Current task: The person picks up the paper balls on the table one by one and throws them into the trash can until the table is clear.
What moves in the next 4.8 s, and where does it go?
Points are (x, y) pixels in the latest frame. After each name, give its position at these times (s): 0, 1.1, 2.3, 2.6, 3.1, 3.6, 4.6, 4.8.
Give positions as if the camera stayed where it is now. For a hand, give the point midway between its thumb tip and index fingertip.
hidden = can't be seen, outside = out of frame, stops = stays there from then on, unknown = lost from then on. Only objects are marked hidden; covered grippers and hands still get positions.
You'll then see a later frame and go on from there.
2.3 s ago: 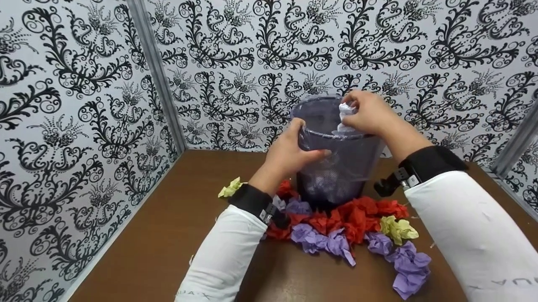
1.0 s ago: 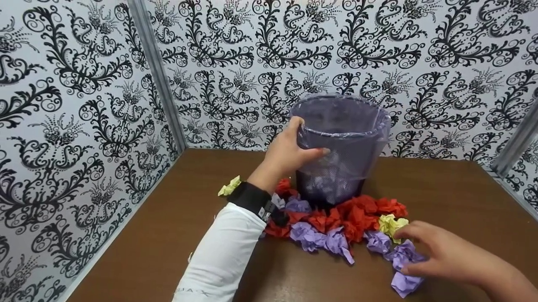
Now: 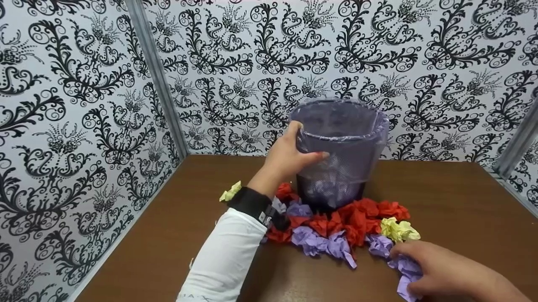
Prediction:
large purple paper ball: (408, 275) (412, 275) (441, 254) (467, 239) (467, 157) (410, 86) hidden hidden
right hand: (401, 278) (402, 273) (431, 245) (454, 231) (460, 148) (406, 77) (353, 97) (365, 107)

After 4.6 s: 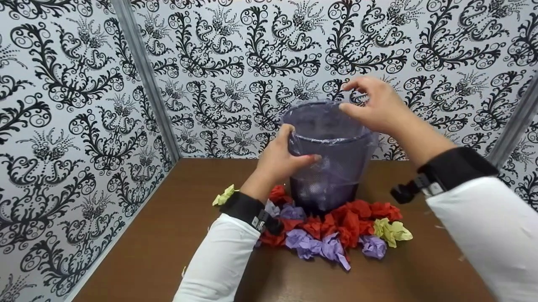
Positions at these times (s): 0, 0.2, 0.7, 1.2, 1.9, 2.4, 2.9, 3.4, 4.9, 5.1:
yellow paper ball: (392, 231) (392, 231) (392, 231) (392, 231) (389, 231) (390, 232) (393, 231) (408, 222) (385, 102) (358, 108)
right hand: (343, 100) (355, 110) (410, 171) (406, 208) (383, 234) (389, 235) (397, 237) (413, 230) (391, 110) (363, 116)

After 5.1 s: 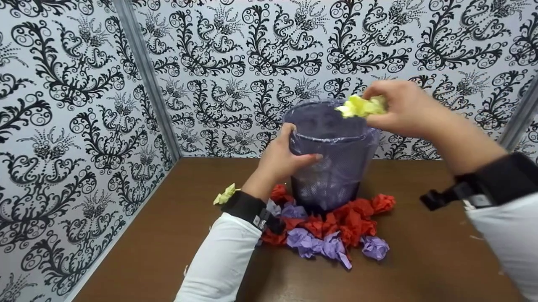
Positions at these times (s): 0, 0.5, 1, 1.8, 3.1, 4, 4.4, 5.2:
yellow paper ball: (361, 107) (335, 113) (329, 119) hidden hidden hidden hidden hidden
red paper ball: (382, 203) (382, 203) (382, 203) (382, 203) (379, 207) (383, 205) (382, 205) (392, 189)
right hand: (366, 115) (341, 119) (334, 126) (359, 128) (374, 194) (381, 206) (385, 205) (400, 188)

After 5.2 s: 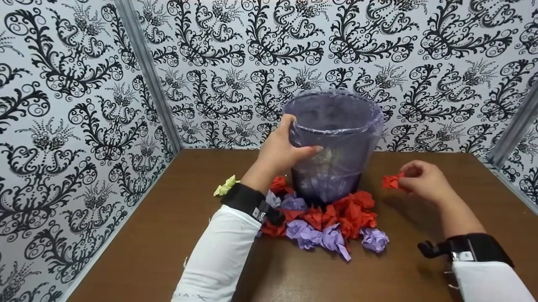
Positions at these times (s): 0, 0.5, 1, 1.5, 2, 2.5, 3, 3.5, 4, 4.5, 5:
red paper ball: (393, 181) (410, 159) (419, 149) (418, 147) (415, 142) (411, 124) (388, 72) (353, 64) (330, 82) (323, 106) hidden
right hand: (401, 180) (418, 160) (425, 150) (425, 148) (425, 143) (420, 122) (395, 71) (360, 61) (338, 80) (329, 99) (338, 106)

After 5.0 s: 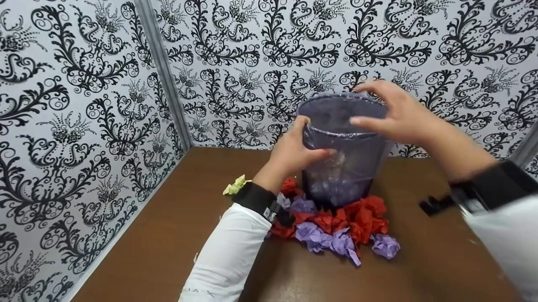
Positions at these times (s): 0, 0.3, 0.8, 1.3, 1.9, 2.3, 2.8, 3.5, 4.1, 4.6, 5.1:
small purple paper ball: (385, 246) (385, 246) (385, 246) (384, 249) (384, 253) (384, 256) (385, 258) (385, 258) (392, 247) (411, 200) (436, 107)
right hand: (355, 109) (388, 152) (385, 237) (384, 253) (386, 260) (384, 260) (383, 263) (389, 265) (392, 252) (411, 209) (433, 118)

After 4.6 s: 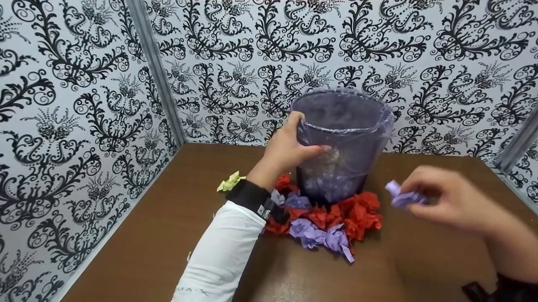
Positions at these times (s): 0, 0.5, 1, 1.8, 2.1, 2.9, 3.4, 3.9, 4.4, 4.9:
small purple paper ball: (404, 196) (430, 103) (375, 62) (334, 102) hidden hidden hidden hidden hidden hidden
right hand: (405, 205) (427, 114) (371, 71) (338, 106) (333, 101) (408, 148) (393, 177) (369, 194) (368, 203) (376, 206)

